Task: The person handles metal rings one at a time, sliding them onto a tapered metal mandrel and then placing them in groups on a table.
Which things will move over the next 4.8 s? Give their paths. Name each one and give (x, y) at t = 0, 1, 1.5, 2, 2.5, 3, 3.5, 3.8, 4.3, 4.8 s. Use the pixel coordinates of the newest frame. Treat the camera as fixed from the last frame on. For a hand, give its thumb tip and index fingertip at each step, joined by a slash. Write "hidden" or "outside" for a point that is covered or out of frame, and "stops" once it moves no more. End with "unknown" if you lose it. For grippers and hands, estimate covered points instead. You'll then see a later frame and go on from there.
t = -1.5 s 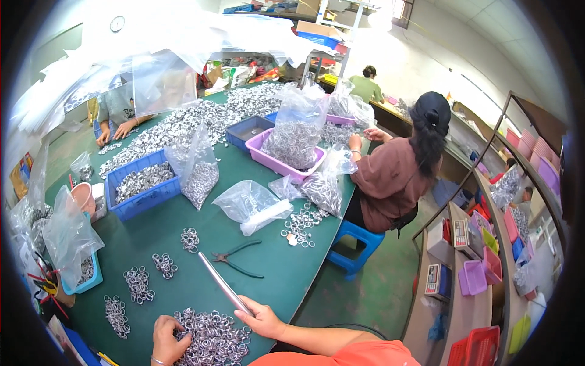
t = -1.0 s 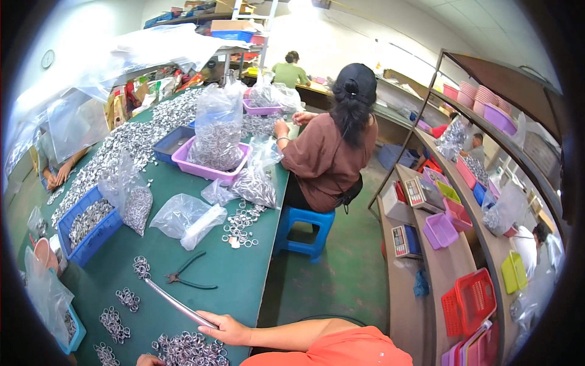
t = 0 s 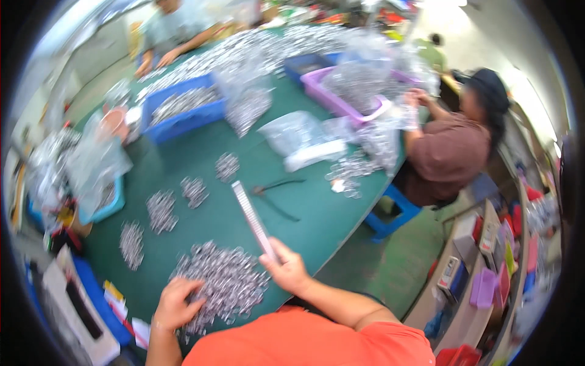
tapered metal mandrel: (255, 223) (280, 225) (283, 228) (242, 238) (246, 244) (254, 243) (244, 244) (239, 247) (235, 252) (230, 252)
silver metal ring: hidden hidden (188, 249) (179, 248) (179, 248) (192, 256) (184, 276) (184, 280) stops
left hand: (203, 300)/(201, 285) (200, 287)/(200, 282) (190, 252)/(188, 248) (180, 266)/(183, 262) (198, 283)/(201, 280) (195, 260)/(191, 259) (196, 279)/(191, 273) (192, 286)/(192, 278) (191, 282)/(191, 275) (186, 283)/(189, 281)
right hand: (262, 259)/(265, 240) (286, 262)/(285, 245) (286, 267)/(286, 248) (255, 274)/(253, 254) (259, 279)/(257, 261) (265, 278)/(263, 260) (257, 280)/(257, 260) (256, 282)/(254, 262) (252, 282)/(250, 263) (247, 280)/(246, 258)

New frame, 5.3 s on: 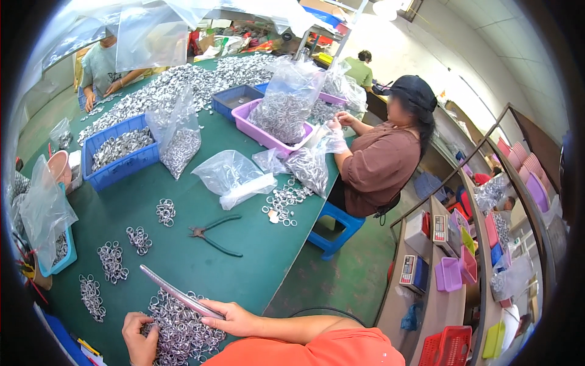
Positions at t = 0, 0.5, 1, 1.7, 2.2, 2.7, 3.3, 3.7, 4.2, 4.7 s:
tapered metal mandrel: (179, 296) (187, 289) (178, 288) (157, 305) (159, 303) (164, 291) (191, 270) (201, 276) (151, 295) (163, 294)
silver metal ring: hidden hidden hidden hidden hidden hidden hidden (140, 319) (177, 341) (188, 343)
silver metal ring: (148, 327) (143, 324) (138, 322) (179, 336) (182, 341) (178, 349) hidden hidden hidden hidden
left hand: (153, 326)/(151, 321) (144, 321)/(142, 316) (144, 322)/(137, 310) (182, 339)/(177, 331) (187, 344)/(179, 337) (183, 349)/(180, 344) (137, 332)/(135, 327) (144, 326)/(137, 322) (176, 345)/(165, 338) (184, 348)/(178, 344)
right hand: (203, 320)/(196, 300) (211, 316)/(204, 296) (203, 322)/(195, 299) (188, 338)/(174, 317) (194, 342)/(178, 320) (196, 339)/(182, 316) (213, 311)/(206, 291) (222, 314)/(215, 295) (186, 343)/(169, 320) (192, 341)/(177, 319)

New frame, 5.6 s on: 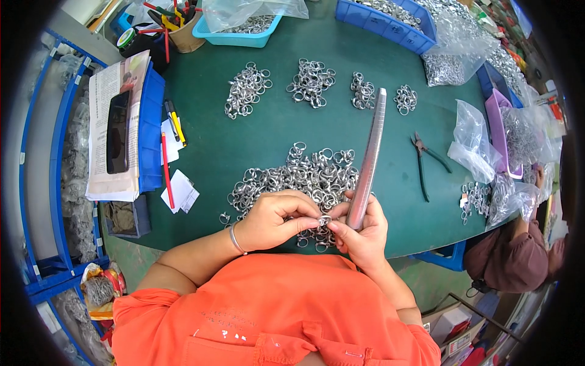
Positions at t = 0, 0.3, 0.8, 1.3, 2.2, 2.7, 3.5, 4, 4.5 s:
tapered metal mandrel: (370, 161) (368, 160) (372, 169) (354, 148) (366, 154) (365, 152) (316, 202) (289, 208) (278, 173)
silver metal ring: (324, 221) (323, 215) (302, 193) (313, 195) (324, 212) (322, 216) (276, 170) (307, 217) (290, 178)
left hand: (314, 223)/(314, 220) (314, 222)/(315, 218) (304, 207)/(308, 185) (303, 188)/(311, 190) (313, 206)/(318, 207) (317, 218)/(325, 205) (279, 181)/(283, 159) (304, 235)/(308, 205) (295, 190)/(293, 171)
right hand: (332, 223)/(347, 191) (332, 219)/(348, 189) (351, 219)/(356, 199) (329, 215)/(343, 184) (335, 213)/(346, 183) (334, 210)/(345, 183) (343, 240)/(346, 211) (333, 244)/(331, 214) (327, 209)/(321, 177)

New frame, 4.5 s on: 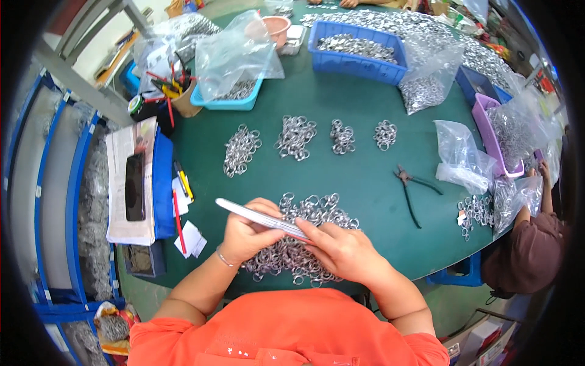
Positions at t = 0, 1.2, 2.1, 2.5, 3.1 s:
tapered metal mandrel: (266, 221) (264, 215) (274, 203) (294, 182) (386, 134)
silver metal ring: (278, 224) (282, 221) (361, 137) (380, 125) hidden
left hand: (284, 234)/(279, 218) (283, 236)/(287, 212) (360, 134)/(359, 132) (378, 121)/(377, 121) (350, 144)/(347, 142)
right hand: (313, 247)/(302, 221) (311, 238)/(302, 213) (311, 240)/(312, 205) (320, 226)/(328, 191) (367, 184)/(378, 160)

